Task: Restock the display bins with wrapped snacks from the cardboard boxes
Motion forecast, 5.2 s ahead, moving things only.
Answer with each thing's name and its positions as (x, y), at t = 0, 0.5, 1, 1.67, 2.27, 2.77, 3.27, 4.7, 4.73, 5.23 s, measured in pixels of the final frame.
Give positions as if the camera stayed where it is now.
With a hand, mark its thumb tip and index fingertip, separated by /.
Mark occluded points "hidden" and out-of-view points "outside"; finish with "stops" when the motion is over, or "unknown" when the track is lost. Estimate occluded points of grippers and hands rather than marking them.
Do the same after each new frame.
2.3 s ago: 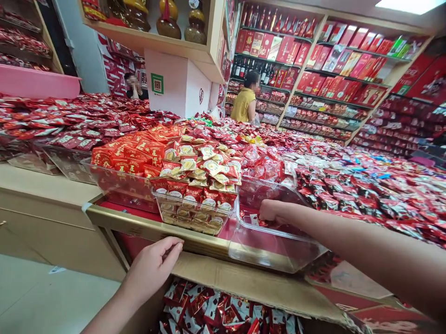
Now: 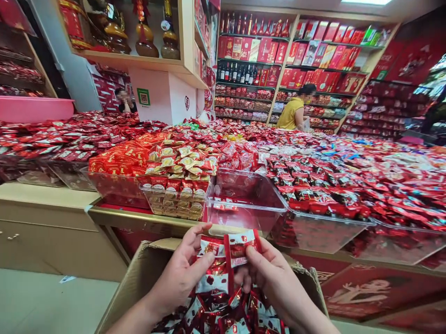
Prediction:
red and white snack packet: (242, 247) (236, 250) (245, 272) (231, 252) (242, 203) stops
red and white snack packet: (212, 252) (223, 282) hidden hidden hidden hidden (192, 271) hidden hidden (202, 231)
left hand: (214, 253)/(213, 228) (220, 286)/(230, 246) (224, 318)/(249, 305) unknown
right hand: (248, 247)/(240, 246) (249, 244)/(237, 253) (244, 261)/(242, 243) (236, 263)/(241, 250) (236, 200)/(239, 199) unknown

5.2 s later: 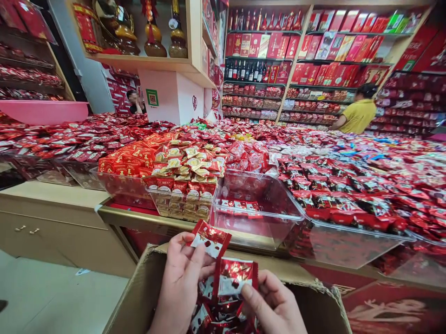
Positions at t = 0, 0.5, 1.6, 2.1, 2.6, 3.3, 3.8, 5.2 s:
red and white snack packet: (210, 240) hidden (183, 243) (222, 188) hidden hidden hidden hidden
red and white snack packet: hidden hidden hidden hidden (168, 216) (169, 219) (186, 227) hidden
red and white snack packet: hidden hidden hidden hidden (162, 244) (166, 242) (178, 258) (187, 251)
left hand: (209, 249)/(199, 241) (218, 273)/(227, 266) (194, 234)/(196, 239) (182, 237)/(196, 222) (172, 218)/(174, 216) (173, 218)/(174, 218) (186, 229)/(192, 219) (193, 233)/(196, 236)

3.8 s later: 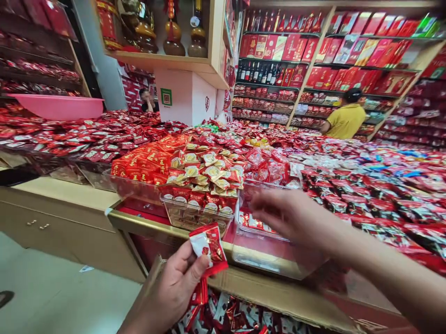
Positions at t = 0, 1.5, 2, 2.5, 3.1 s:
red and white snack packet: (208, 249) hidden hidden (272, 219) hidden
red and white snack packet: (201, 290) (204, 273) (205, 274) (205, 273) (203, 277)
left hand: (210, 254)/(212, 237) (211, 252)/(213, 254) stops

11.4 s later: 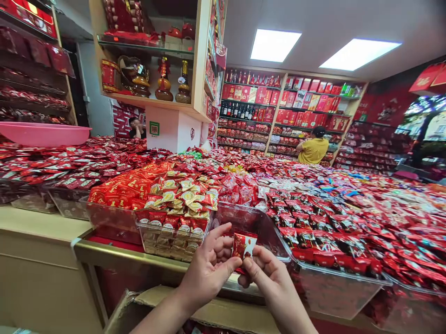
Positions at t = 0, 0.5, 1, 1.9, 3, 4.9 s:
red and white snack packet: (244, 250) (241, 260) (253, 262) (214, 264) stops
left hand: (238, 261)/(230, 227) (229, 274)/(223, 237) (202, 295)/(206, 285) (176, 279)/(183, 279) outside outside
right hand: (246, 260)/(239, 252) (244, 273)/(244, 255) (257, 273)/(255, 260) (220, 262)/(220, 254) (228, 320)/(238, 326) outside

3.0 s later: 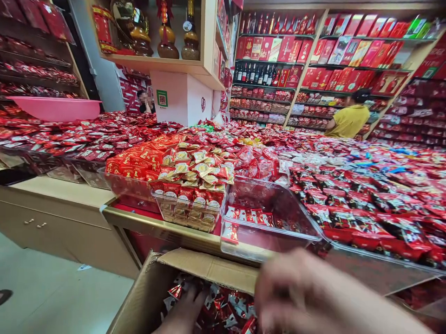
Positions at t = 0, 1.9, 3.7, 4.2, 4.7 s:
red and white snack packet: hidden outside (234, 212) (235, 213) (235, 302)
left hand: outside/(211, 291) outside (198, 256)/(202, 252) (197, 281)/(202, 274) (235, 284)/(244, 280)
right hand: (249, 293)/(261, 299) outside (233, 238)/(236, 225) (238, 225)/(240, 222) (247, 315)/(239, 293)

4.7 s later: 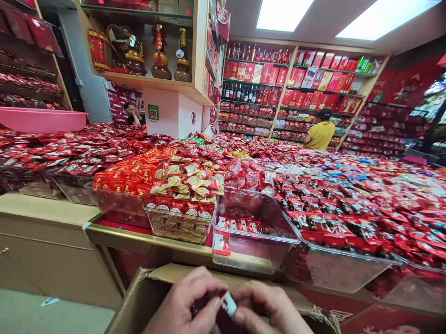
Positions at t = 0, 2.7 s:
left hand: (227, 286)/(235, 283) outside/(180, 330)

